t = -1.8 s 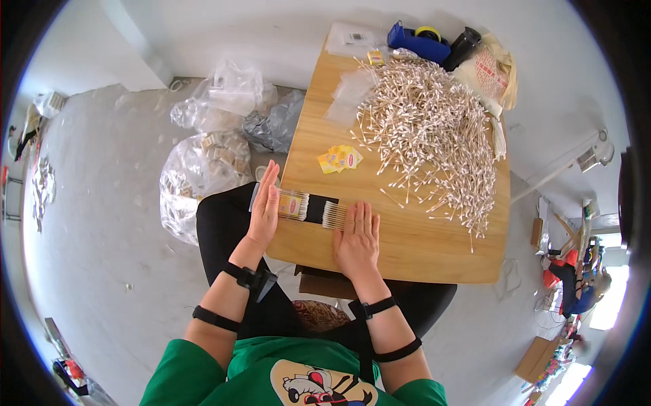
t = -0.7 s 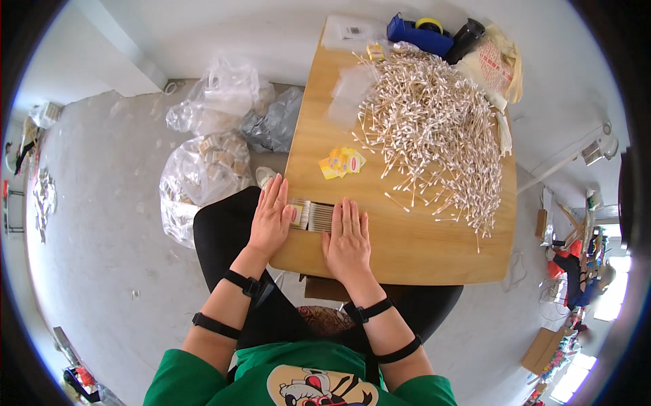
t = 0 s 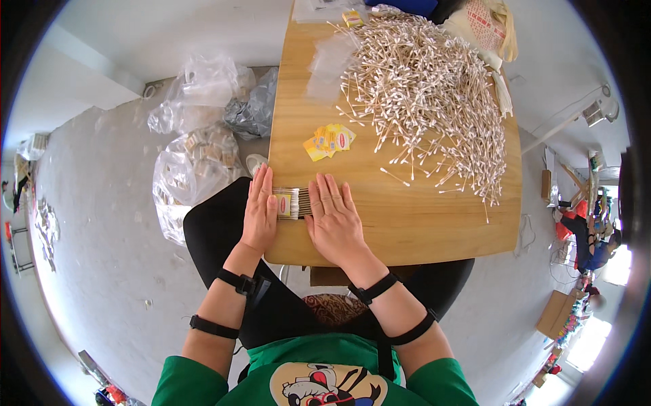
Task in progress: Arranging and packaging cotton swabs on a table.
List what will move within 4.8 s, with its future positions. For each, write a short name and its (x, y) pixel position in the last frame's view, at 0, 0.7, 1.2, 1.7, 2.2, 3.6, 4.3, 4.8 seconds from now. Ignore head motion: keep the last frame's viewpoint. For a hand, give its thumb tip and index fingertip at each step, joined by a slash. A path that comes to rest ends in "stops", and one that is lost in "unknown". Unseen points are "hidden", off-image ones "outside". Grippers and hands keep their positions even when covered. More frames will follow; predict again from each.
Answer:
first bunch of cotton swabs: (304, 203) (304, 203) (287, 204) (280, 202) hidden hidden hidden hidden
second bunch of cotton swabs: hidden hidden hidden hidden hidden (363, 197) (365, 201) (379, 205)
left hand: (274, 195)/(270, 169) (233, 182)/(249, 160) (224, 186)/(251, 163) (230, 188)/(247, 165) (299, 192)/(289, 165) (335, 205)/(336, 197) (341, 196)/(344, 195) (366, 197)/(370, 186)
right hand: (309, 216)/(315, 183) (319, 194)/(321, 170) (311, 193)/(309, 170) (293, 193)/(297, 170) (393, 169)/(408, 159) (391, 183)/(392, 181) (395, 196)/(393, 192) (421, 208)/(427, 203)

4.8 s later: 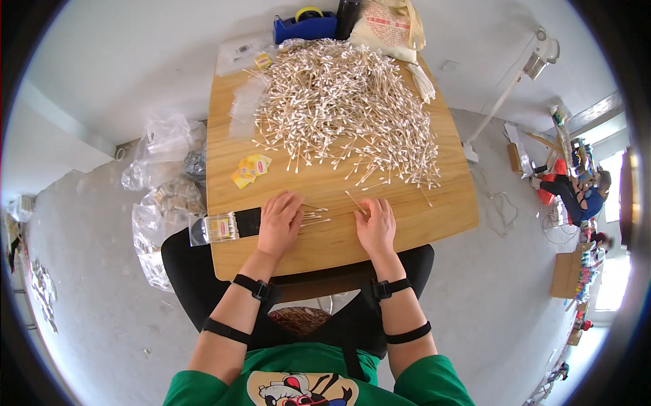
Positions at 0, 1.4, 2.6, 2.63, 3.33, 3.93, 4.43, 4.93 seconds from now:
left hand: (297, 211)/(297, 201) (304, 222)/(299, 207) (284, 206)/(289, 188) (284, 203)/(292, 185) (286, 212)/(287, 207) (292, 210)/(293, 198) (304, 239)/(295, 197) (272, 207)/(268, 185)
right hand: (357, 211)/(360, 204) (343, 188)/(345, 184) (332, 199)/(333, 194) (332, 200)/(334, 195) (324, 197)/(323, 194) (338, 202)/(337, 197) (326, 231)/(335, 198) (317, 203)/(318, 186)

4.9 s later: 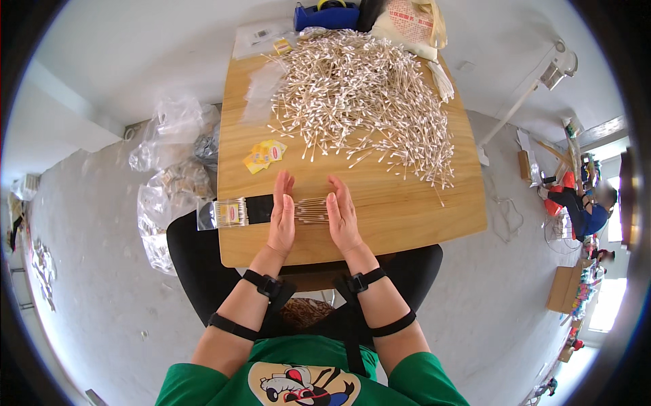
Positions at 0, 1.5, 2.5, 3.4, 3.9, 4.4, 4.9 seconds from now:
left hand: (284, 195)/(280, 173) (317, 219)/(310, 191) (305, 208)/(296, 183) (286, 195)/(285, 180) (284, 193)/(283, 175) (306, 208)/(298, 183) (305, 208)/(298, 183)
right hand: (329, 194)/(332, 177) (351, 172)/(354, 162) (323, 180)/(318, 176) (333, 182)/(327, 176) (331, 192)/(324, 180) (332, 217)/(331, 222) (330, 216)/(329, 221)

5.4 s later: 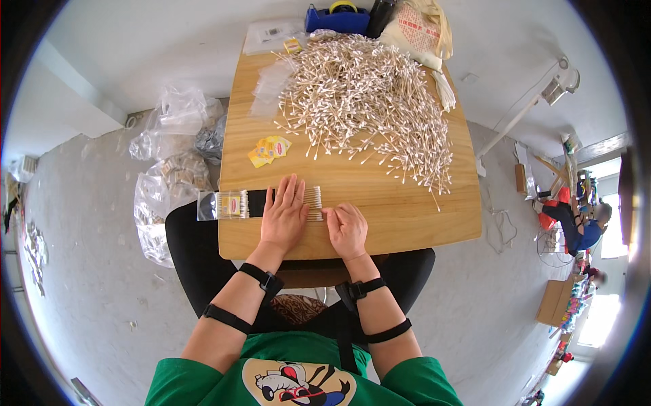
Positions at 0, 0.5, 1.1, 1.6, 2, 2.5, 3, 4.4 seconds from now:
single cotton swab: hidden hidden hidden hidden (315, 183) (318, 166) stops
right hand: (329, 210)/(327, 212) (328, 205)/(325, 206) (327, 199)/(325, 201) (327, 195)/(325, 197) (321, 180)/(322, 181) (320, 198)/(320, 186) (314, 216)/(318, 189) (312, 222)/(322, 194)

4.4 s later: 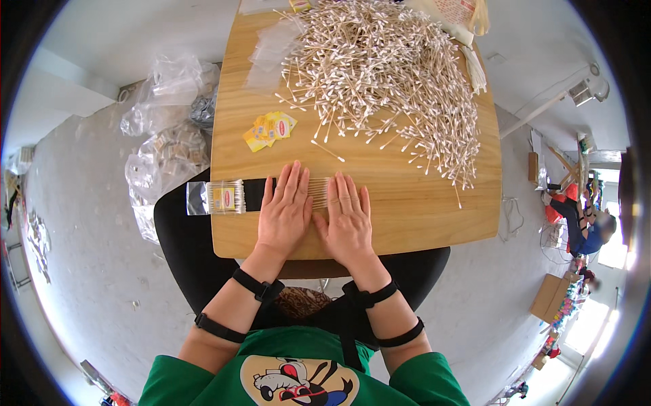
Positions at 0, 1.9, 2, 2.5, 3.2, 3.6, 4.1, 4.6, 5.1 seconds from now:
second bunch of cotton swabs: (318, 193) (316, 186) (316, 186) (290, 190) (266, 193) (261, 192) (258, 192) (254, 195) (245, 196)
left hand: (308, 199)/(304, 169) (314, 195)/(308, 167) (314, 195)/(308, 167) (221, 189)/(212, 162) (226, 192)/(224, 166) (226, 191)/(224, 165) (205, 184)/(212, 161) (181, 185)/(204, 159) (171, 187)/(200, 163)

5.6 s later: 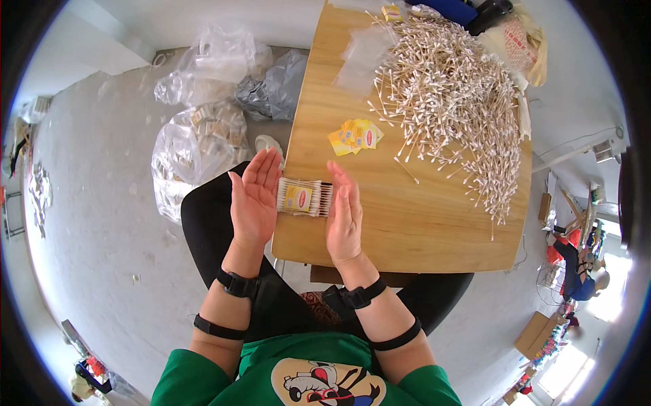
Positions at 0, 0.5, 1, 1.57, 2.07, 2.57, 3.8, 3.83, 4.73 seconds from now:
second bunch of cotton swabs: (319, 199) (320, 195) (326, 197) (328, 200) (335, 203) (356, 209) (373, 209) stops
single cotton swab: (407, 171) (407, 171) (407, 171) (407, 171) (407, 171) (407, 171) (407, 171) (407, 171) (358, 178)
left hand: (228, 170)/(264, 149) (299, 195)/(293, 165) unknown
right hand: (346, 188)/(334, 166) (323, 217)/(327, 184) (324, 218)/(328, 186) (316, 229)/(326, 193) (320, 233)/(334, 196) (347, 232)/(362, 196) (310, 237)/(323, 200) (309, 237)/(322, 200) (372, 177)/(371, 175)

